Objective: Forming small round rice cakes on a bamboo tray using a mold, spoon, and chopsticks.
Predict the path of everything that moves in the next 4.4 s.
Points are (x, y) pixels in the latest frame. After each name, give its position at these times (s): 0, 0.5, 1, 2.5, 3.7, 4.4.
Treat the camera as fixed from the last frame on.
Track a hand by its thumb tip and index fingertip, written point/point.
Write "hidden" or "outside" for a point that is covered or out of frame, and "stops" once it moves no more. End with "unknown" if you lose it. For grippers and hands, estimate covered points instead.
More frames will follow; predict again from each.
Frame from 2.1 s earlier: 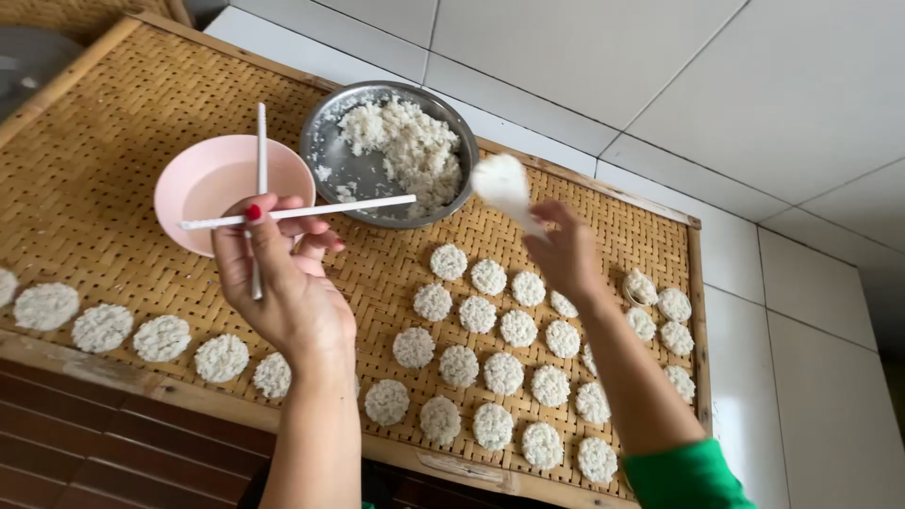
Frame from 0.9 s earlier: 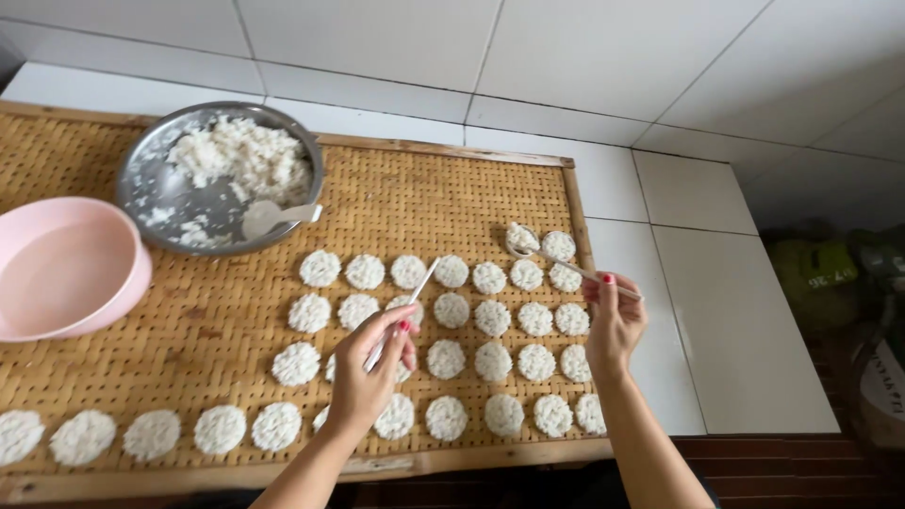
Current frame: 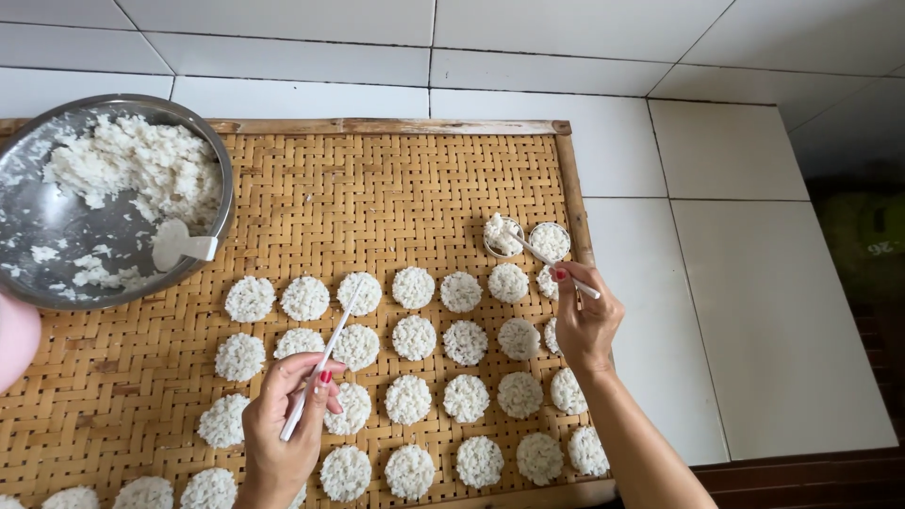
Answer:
white chopstick: (556, 266) (548, 266) (539, 261) (534, 263) (536, 266) (536, 279)
right hand: (561, 274)/(558, 266) (552, 276)/(550, 265) (547, 278)/(542, 265) (542, 280)/(535, 265) (549, 278)/(541, 273) (545, 284)/(537, 283)

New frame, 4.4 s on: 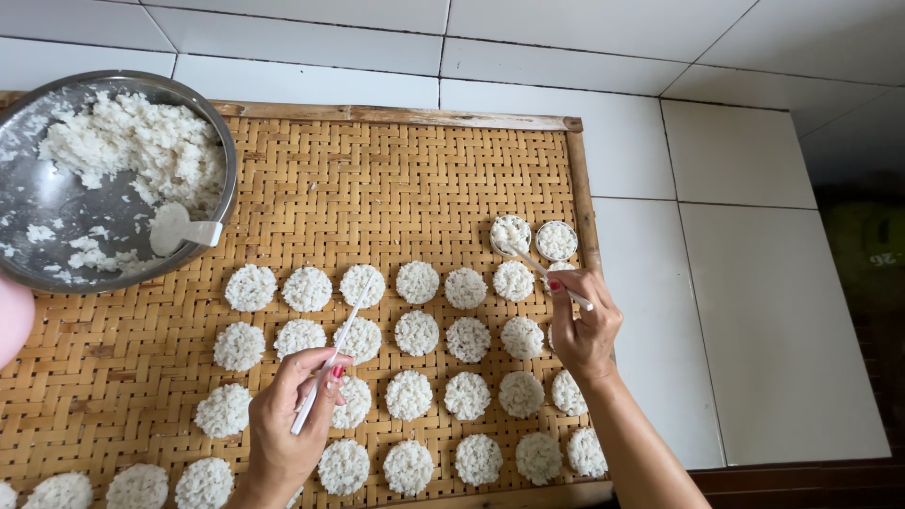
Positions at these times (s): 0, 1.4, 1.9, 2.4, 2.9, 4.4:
white chopstick: (549, 277) (570, 269) (570, 267) (568, 263) (566, 261) (521, 247)
right hand: (557, 282)/(550, 281) (578, 273)/(568, 272) (577, 269)/(567, 267) (575, 272)/(569, 267) (574, 272)/(565, 264) (527, 256)/(518, 244)

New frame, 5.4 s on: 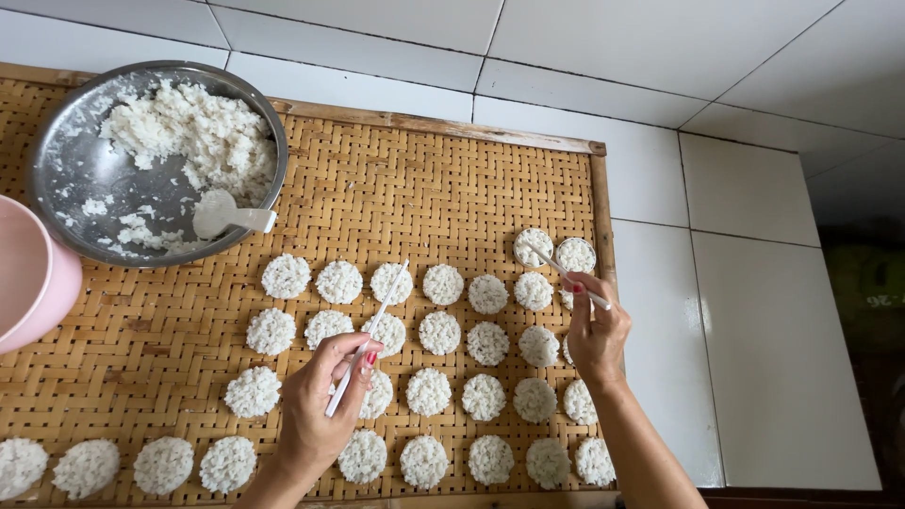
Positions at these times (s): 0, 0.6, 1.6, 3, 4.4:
white chopstick: (566, 274) (594, 287) (592, 286) (579, 278) (575, 268)
right hand: (576, 285)/(571, 275) (610, 294)/(600, 288) (607, 291)/(597, 285) (589, 288)/(581, 278) (580, 284)/(575, 271)

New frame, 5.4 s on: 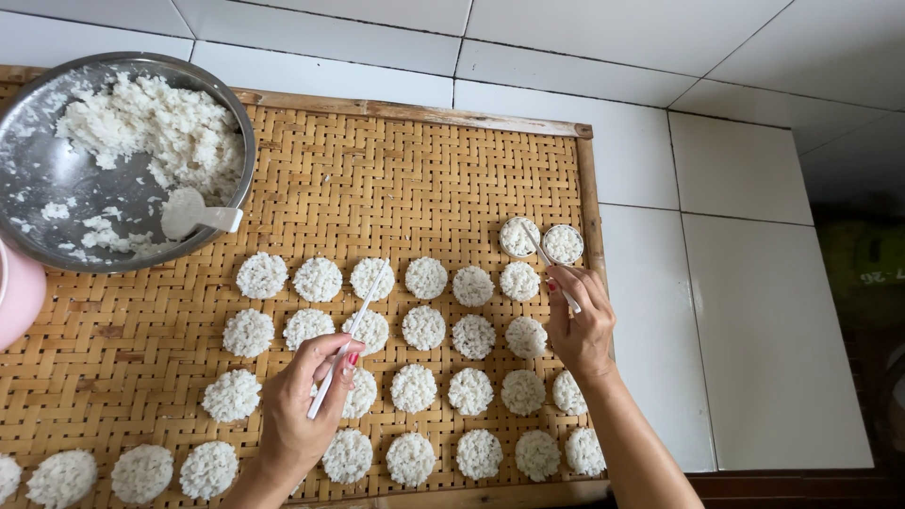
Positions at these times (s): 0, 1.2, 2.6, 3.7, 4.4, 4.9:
white chopstick: (552, 267) (560, 279) (573, 273) (571, 277) (549, 266) (553, 266)
right hand: (556, 287)/(549, 268) (569, 283)/(561, 282) (585, 281)/(573, 278) (572, 284)/(566, 274) (554, 286)/(547, 270) (560, 285)/(552, 268)

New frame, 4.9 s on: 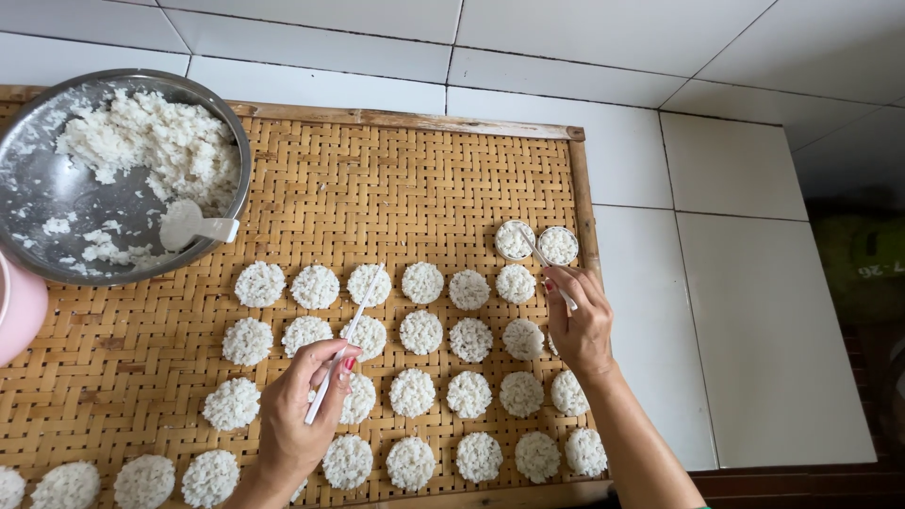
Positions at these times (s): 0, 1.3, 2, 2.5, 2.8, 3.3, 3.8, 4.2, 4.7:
white chopstick: (345, 344) (345, 343) (345, 343) (345, 344) (345, 343) (346, 343) (346, 343) (362, 354) (374, 363)
white chopstick: (547, 267) (545, 283) (548, 281) (561, 276) (568, 282) (553, 277) (544, 291) (473, 337) (383, 405)
left hand: (348, 371)/(339, 344) (349, 369)/(343, 345) (347, 369)/(341, 345) (347, 370)/(342, 345) (347, 371)/(341, 345) (346, 369)/(341, 346) (348, 370)/(343, 344) (362, 373)/(364, 345) (379, 387)/(384, 363)
right hand: (555, 285)/(546, 270) (551, 293)/(543, 287) (553, 291)/(544, 281) (568, 288)/(561, 280) (574, 288)/(564, 286) (559, 291)/(550, 278) (542, 304)/(535, 297) (464, 367)/(466, 365) (462, 382)/(457, 368)

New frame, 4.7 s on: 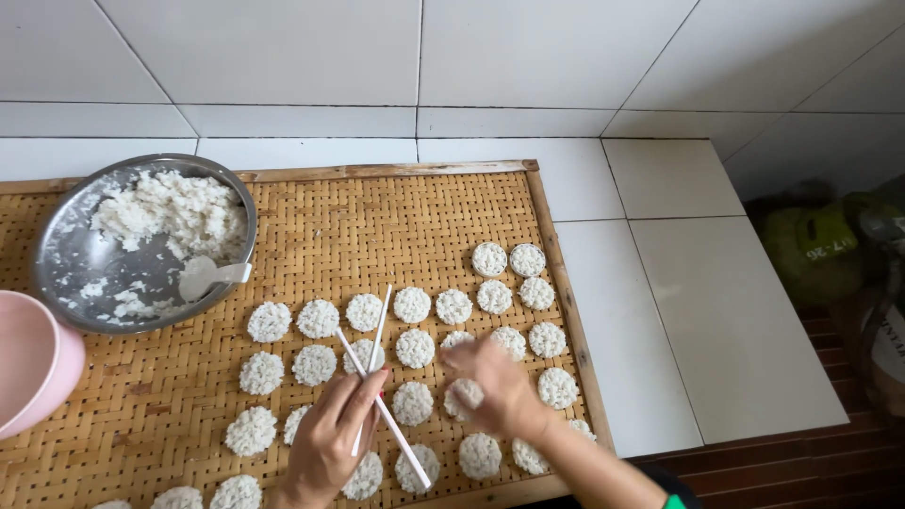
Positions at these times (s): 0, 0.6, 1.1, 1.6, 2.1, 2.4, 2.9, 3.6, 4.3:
white plastic rice spoon: (211, 276) (211, 276) (211, 276) (211, 276) (211, 276) (211, 276) (211, 276) (178, 284) (122, 204)
white chopstick: (372, 370) (360, 365) (360, 365) (360, 365) (359, 363) (340, 361) (289, 356) outside outside
white chopstick: (383, 407) (372, 406) (371, 405) (370, 403) (368, 402) (354, 402) (307, 401) outside outside
small ring mold: (527, 260) (527, 257) (525, 255) (525, 255) (528, 254) (516, 235) (444, 258) (408, 274) (408, 274)
left hand: (378, 393)/(380, 368) (363, 394)/(368, 364) (364, 394)/(369, 364) (362, 391)/(368, 363) (361, 390)/(368, 363) (350, 382)/(350, 360) (308, 379)/(298, 360) outside outside
right hand: (449, 373)/(444, 362) (527, 274)/(533, 233) (518, 269)/(533, 227) (519, 268)/(529, 254) (521, 260)/(524, 255) (506, 247)/(522, 220) (441, 273)/(442, 230) (184, 289)/(182, 280) (131, 198)/(123, 200)

